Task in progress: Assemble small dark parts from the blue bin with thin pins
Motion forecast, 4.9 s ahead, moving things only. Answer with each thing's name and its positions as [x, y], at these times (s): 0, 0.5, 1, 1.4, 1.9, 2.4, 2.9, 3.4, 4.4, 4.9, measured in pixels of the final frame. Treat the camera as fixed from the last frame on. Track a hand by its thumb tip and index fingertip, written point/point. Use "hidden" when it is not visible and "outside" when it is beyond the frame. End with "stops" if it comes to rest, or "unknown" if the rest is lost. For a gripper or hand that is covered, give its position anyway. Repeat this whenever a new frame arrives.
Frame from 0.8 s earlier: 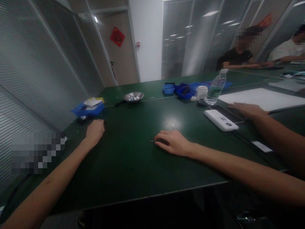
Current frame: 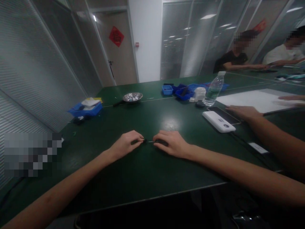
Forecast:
small black plastic housing: [142, 141] [141, 142] [141, 144] [141, 144] [141, 143] [131, 131] [100, 124] stops
left hand: [139, 147]/[142, 148] [143, 150]/[145, 147] [144, 150]/[146, 146] [145, 153]/[147, 147] [142, 151]/[145, 140] [128, 139]/[132, 135] [94, 127]/[94, 125] [90, 130]/[89, 131] [97, 126]/[96, 126] [98, 128]/[97, 127]
right hand: [154, 149]/[153, 146] [154, 149]/[152, 146] [151, 150]/[150, 149] [150, 152]/[148, 150] [156, 143]/[155, 141] stops

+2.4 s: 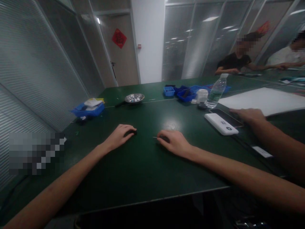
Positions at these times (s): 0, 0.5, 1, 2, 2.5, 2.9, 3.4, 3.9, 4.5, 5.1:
dark-handled thin metal pick: [163, 138] [163, 139] [163, 139] [163, 140] [162, 139] [163, 140] [162, 140] [162, 140] [160, 146] [159, 146]
small black plastic housing: [132, 132] [101, 125] [102, 125] [102, 125] [102, 125] [102, 125] [104, 125] [106, 124] [143, 146] [143, 146]
left hand: [130, 140]/[133, 136] [96, 128]/[96, 126] [92, 130]/[91, 131] [99, 127]/[98, 126] [100, 128]/[98, 128] [101, 128]/[99, 128] [102, 129]/[101, 130] [105, 129]/[106, 128] [145, 154]/[147, 148] [146, 153]/[149, 146]
right hand: [157, 145]/[157, 143] [157, 145]/[157, 144] [157, 146]/[156, 144] [157, 146]/[156, 144] [157, 146]/[156, 144] [157, 146]/[156, 144] [157, 146]/[156, 144] [156, 147]/[155, 145] [155, 153]/[153, 151] [155, 154]/[153, 151]

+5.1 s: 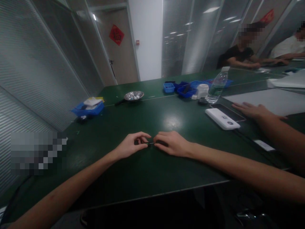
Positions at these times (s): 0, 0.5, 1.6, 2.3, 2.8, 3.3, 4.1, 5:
small black plastic housing: [143, 143] [144, 143] [129, 128] [117, 124] [110, 122] stops
left hand: [146, 150]/[149, 143] [147, 150]/[150, 142] [128, 135]/[131, 132] [117, 128]/[118, 121] [130, 132]/[131, 133] [122, 129]/[123, 130] [104, 125]/[103, 124] [106, 126]/[106, 125]
right hand: [155, 151]/[153, 148] [153, 151]/[151, 148] [155, 144]/[154, 142] stops

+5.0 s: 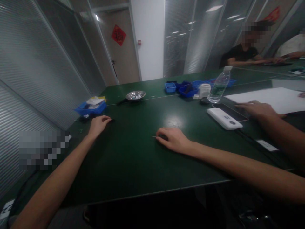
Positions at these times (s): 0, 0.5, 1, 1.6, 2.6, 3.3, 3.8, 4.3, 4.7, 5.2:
small black plastic housing: [112, 121] [112, 121] [112, 121] [113, 122] [146, 140] [145, 138] [131, 126] [100, 121] stops
left hand: [108, 124]/[108, 124] [108, 126]/[110, 123] [110, 126]/[111, 126] [112, 126]/[114, 126] [145, 147]/[149, 142] [144, 146]/[147, 133] [127, 133]/[130, 130] [96, 128]/[97, 124] [91, 130]/[91, 124] [92, 127]/[90, 120]

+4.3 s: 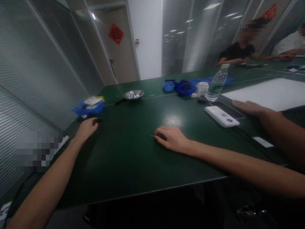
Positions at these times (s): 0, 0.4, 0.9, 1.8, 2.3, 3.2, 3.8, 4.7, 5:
dark-handled thin metal pick: [160, 136] [160, 136] [160, 137] [160, 136] [160, 136] [160, 136] [158, 139] [158, 139] [156, 141]
small black plastic housing: [98, 121] [99, 122] [99, 122] [99, 122] [99, 122] [106, 120] [142, 139] [142, 139] [143, 141]
left hand: [94, 128]/[95, 124] [89, 130]/[89, 124] [90, 127]/[88, 120] [95, 124]/[95, 120] [93, 124]/[94, 121] [103, 126]/[105, 122] [138, 140]/[142, 131] [142, 147]/[143, 146] [144, 150]/[145, 148]
right hand: [155, 143]/[154, 140] [155, 143]/[154, 141] [155, 143]/[154, 141] [155, 143]/[154, 141] [155, 143]/[154, 141] [155, 143]/[154, 141] [154, 146]/[152, 143] [154, 147]/[151, 144] [153, 149]/[151, 146]

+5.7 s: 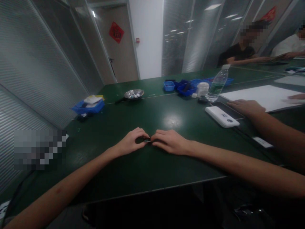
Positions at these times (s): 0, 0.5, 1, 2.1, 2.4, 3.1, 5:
dark-handled thin metal pick: [156, 141] [158, 140] [159, 139] [161, 136] stops
small black plastic housing: [143, 140] [144, 139] [143, 137] [99, 120] stops
tiny green insert: hidden hidden [150, 183] [150, 183] [150, 183] [149, 171] hidden
left hand: [146, 148]/[147, 146] [144, 148]/[149, 144] [142, 144]/[146, 142] [101, 124]/[99, 121] [141, 154]/[143, 153] [146, 179]/[146, 176] unknown
right hand: [153, 150]/[150, 146] [153, 147]/[151, 144] [154, 147]/[152, 144] [156, 144]/[154, 141] stops

